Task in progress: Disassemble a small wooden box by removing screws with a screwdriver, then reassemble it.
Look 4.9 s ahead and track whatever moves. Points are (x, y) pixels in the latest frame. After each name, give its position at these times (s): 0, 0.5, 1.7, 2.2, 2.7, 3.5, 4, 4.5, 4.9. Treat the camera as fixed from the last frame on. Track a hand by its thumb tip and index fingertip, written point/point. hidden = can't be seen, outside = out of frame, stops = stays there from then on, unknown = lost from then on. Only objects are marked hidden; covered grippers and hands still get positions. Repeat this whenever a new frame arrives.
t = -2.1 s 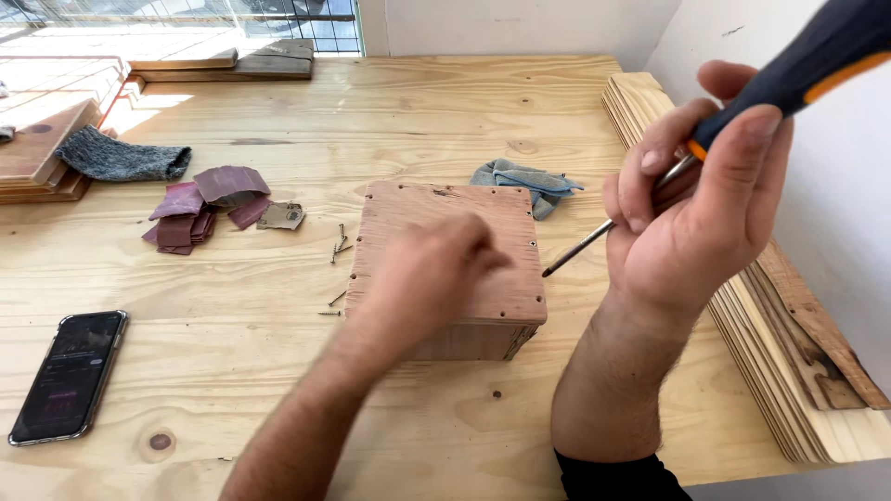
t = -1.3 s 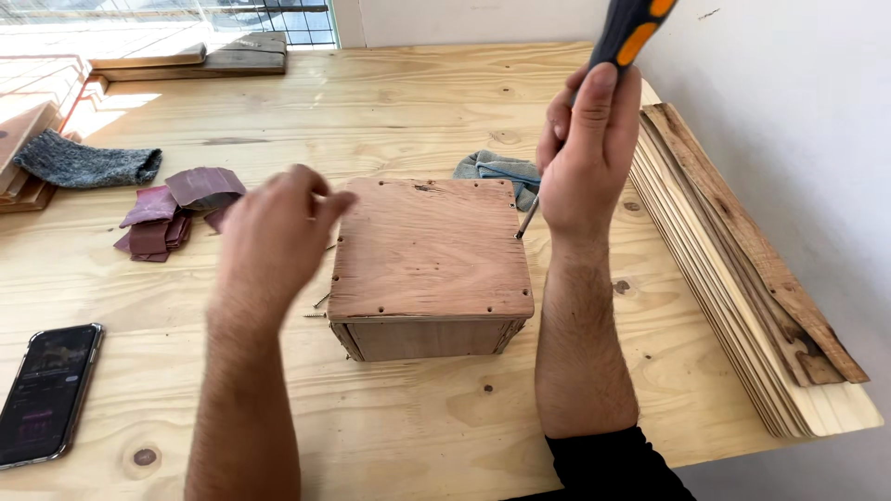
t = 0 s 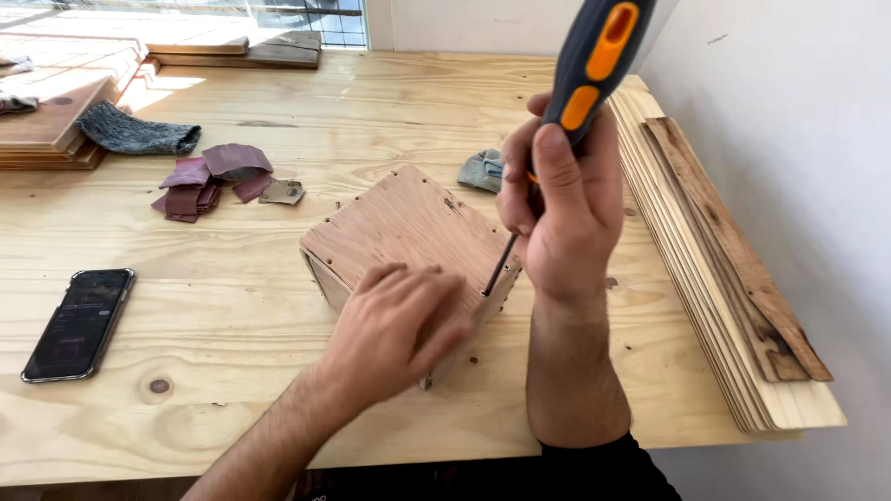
black and orange screwdriver: (568, 118) (569, 123) (566, 125) (554, 132) (556, 125) (582, 147) (569, 124) (560, 122) (566, 116)
left hand: (473, 337)/(465, 285) (499, 271)/(496, 281) (496, 279)/(506, 284) (503, 285)/(494, 279) (501, 277)/(505, 279) (504, 281)/(508, 280) (501, 279)/(506, 277) (495, 273)/(505, 282) (504, 281)/(497, 276)
right hand: (550, 128)/(532, 109) (538, 137)/(538, 121) (542, 135)/(560, 115) (580, 145)/(550, 70) (553, 138)/(558, 110) (588, 158)/(612, 100) (553, 140)/(568, 110) (565, 149)/(575, 85) (554, 141)/(564, 64)

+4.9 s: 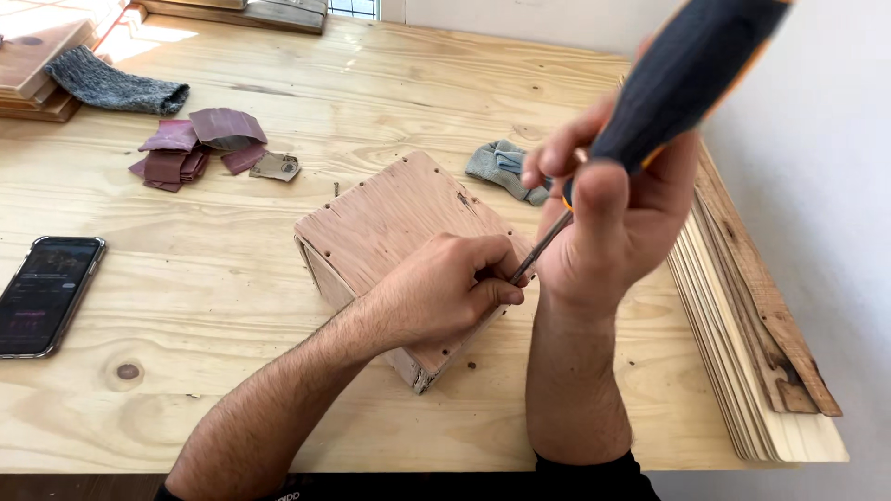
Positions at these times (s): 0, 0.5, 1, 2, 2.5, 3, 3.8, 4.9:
black and orange screwdriver: (636, 125) (628, 135) (628, 136) (638, 123) (650, 129) (640, 128) (653, 161) (657, 170)
left hand: (520, 297)/(513, 290) (515, 293)/(525, 297) (526, 304)/(510, 292) (528, 300)/(508, 290) (514, 291)/(525, 300) (525, 299)/(517, 293) (518, 290)/(527, 292) (519, 291)/(531, 289)
right hand: (626, 156)/(636, 60) (677, 160)/(649, 58) (669, 169)/(619, 105) (648, 140)/(649, 88) (665, 149)/(659, 89) (709, 155)/(639, 91) (712, 153)/(714, 78) (729, 171)/(734, 103)

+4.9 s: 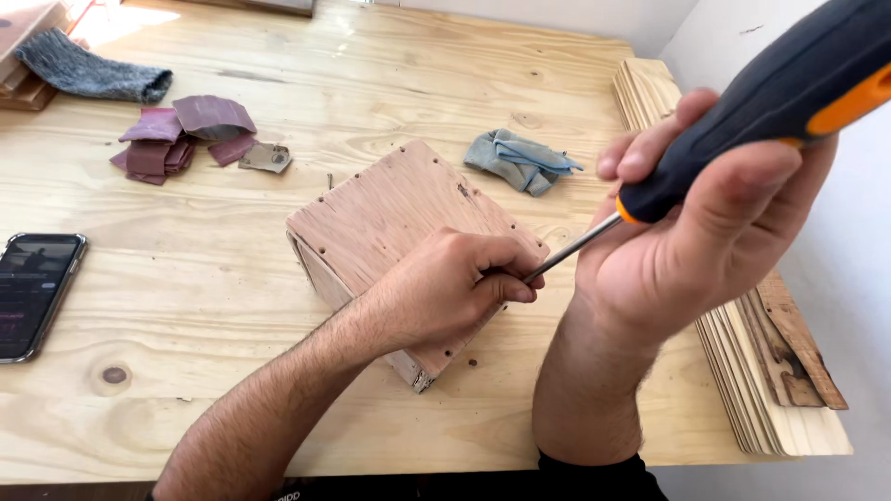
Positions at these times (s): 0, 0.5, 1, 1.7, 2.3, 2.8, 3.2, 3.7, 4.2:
black and orange screwdriver: (689, 160) (711, 159) (700, 166) (682, 166) (679, 173) (676, 154) (661, 154) (659, 162) (672, 163)
left hand: (527, 288)/(539, 285) (525, 286)/(540, 294) (534, 291)/(538, 284) (524, 291)/(531, 291) (534, 307)/(519, 289) (532, 305)/(521, 288) (522, 296)/(532, 293) (532, 303)/(518, 287) (526, 295)/(538, 292)
right hand: (779, 163)/(776, 85) (830, 180)/(804, 37) (849, 174)/(783, 48) (808, 161)/(744, 85) (827, 168)/(760, 15) (809, 154)/(743, 67) (707, 147)/(746, 79) (764, 155)/(734, 94) (804, 159)/(663, 107)

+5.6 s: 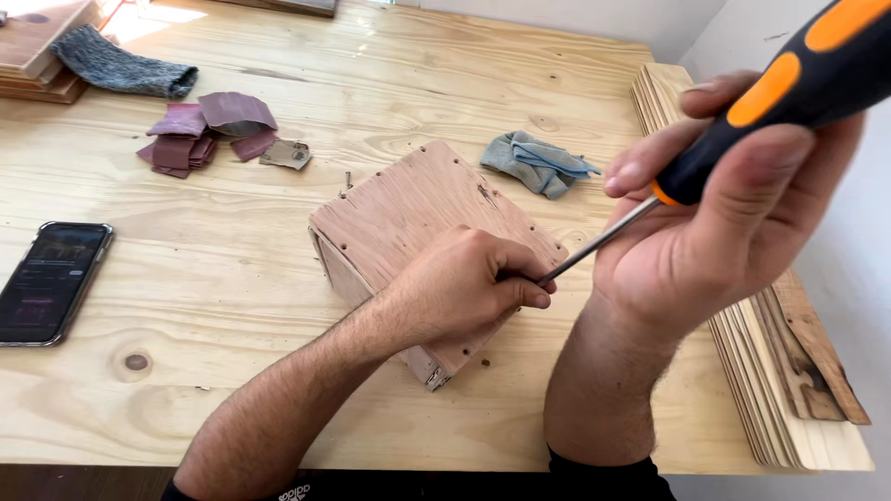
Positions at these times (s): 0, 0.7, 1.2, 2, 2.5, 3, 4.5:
black and orange screwdriver: (710, 150) (708, 152) (711, 142) (708, 149) (721, 155) (755, 129) (676, 117)
left hand: (548, 299)/(552, 294) (552, 295)/(550, 292) (544, 292)/(557, 297) (542, 305)/(550, 287) (527, 304)/(525, 295) (426, 179)/(436, 174) (552, 261)/(557, 254)
right hand: (794, 135)/(785, 66) (775, 160)/(803, 38) (758, 120)/(788, 16) (727, 117)/(767, 23) (756, 110)/(783, 21) (816, 95)/(784, 32) (724, 89)/(652, 53)

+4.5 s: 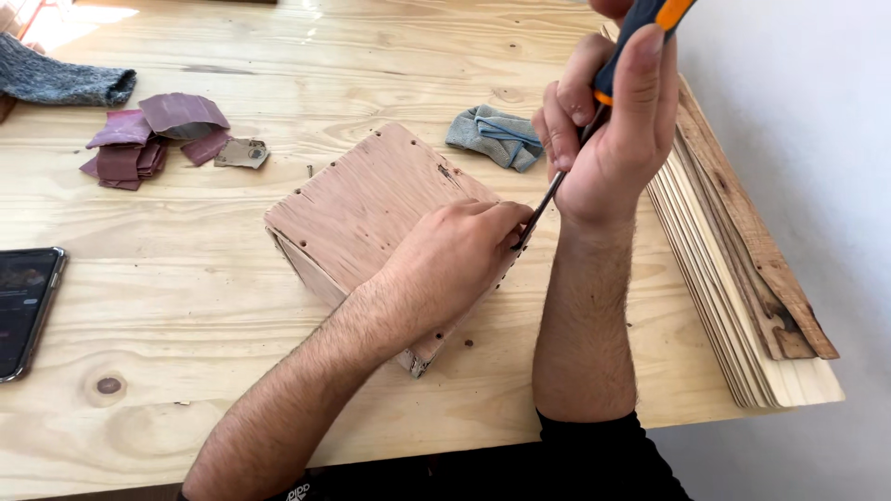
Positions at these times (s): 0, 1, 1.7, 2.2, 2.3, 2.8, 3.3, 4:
black and orange screwdriver: (615, 72) (642, 70) (619, 77) (607, 70) (607, 63) (618, 67) (603, 68) (605, 71)
left hand: (517, 235)/(523, 227) (529, 233)/(522, 233) (520, 237)/(539, 181) (530, 237)/(529, 221) (528, 238)/(528, 221) (521, 239)/(535, 218) (514, 237)/(516, 230) (511, 239)/(532, 223)
right hand: (657, 37)/(586, 7) (648, 51)/(665, 42) (692, 46)/outside (666, 51)/outside (633, 51)/outside (638, 72)/outside (627, 47)/outside (620, 67)/outside

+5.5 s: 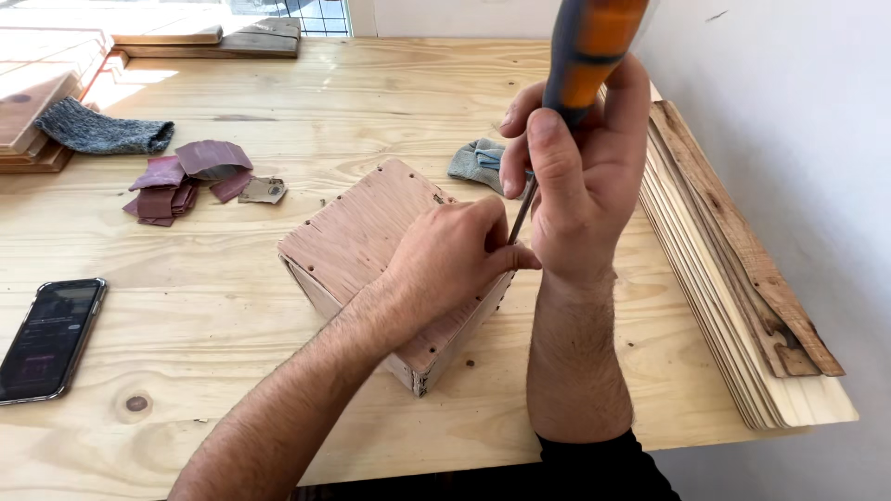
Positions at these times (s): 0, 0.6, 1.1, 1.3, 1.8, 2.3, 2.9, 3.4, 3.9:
black and orange screwdriver: (574, 86) (637, 110) (756, 224) (712, 209) (690, 207) (696, 213) (703, 211) (706, 206) (679, 201)
plywood box lid: (387, 244) (387, 244) (387, 244) (387, 244) (387, 244) (396, 262) (368, 267) (271, 262) (145, 220)
left hand: (530, 256)/(498, 251) (511, 271)/(496, 261) (376, 197)/(379, 193) (235, 182)/(232, 192) (281, 208)/(304, 229) (307, 223)/(304, 261) (264, 246)/(287, 262) (150, 260)/(174, 268) (50, 269)/(64, 271)
right hand: (550, 111)/(576, 55) (597, 96)/(613, 38) (818, 209)/(765, 200) (781, 182)/(725, 193) (739, 189)/(698, 190) (773, 148)/(720, 161) (780, 146)/(722, 173) (788, 144)/(740, 113) (748, 140)/(701, 138)

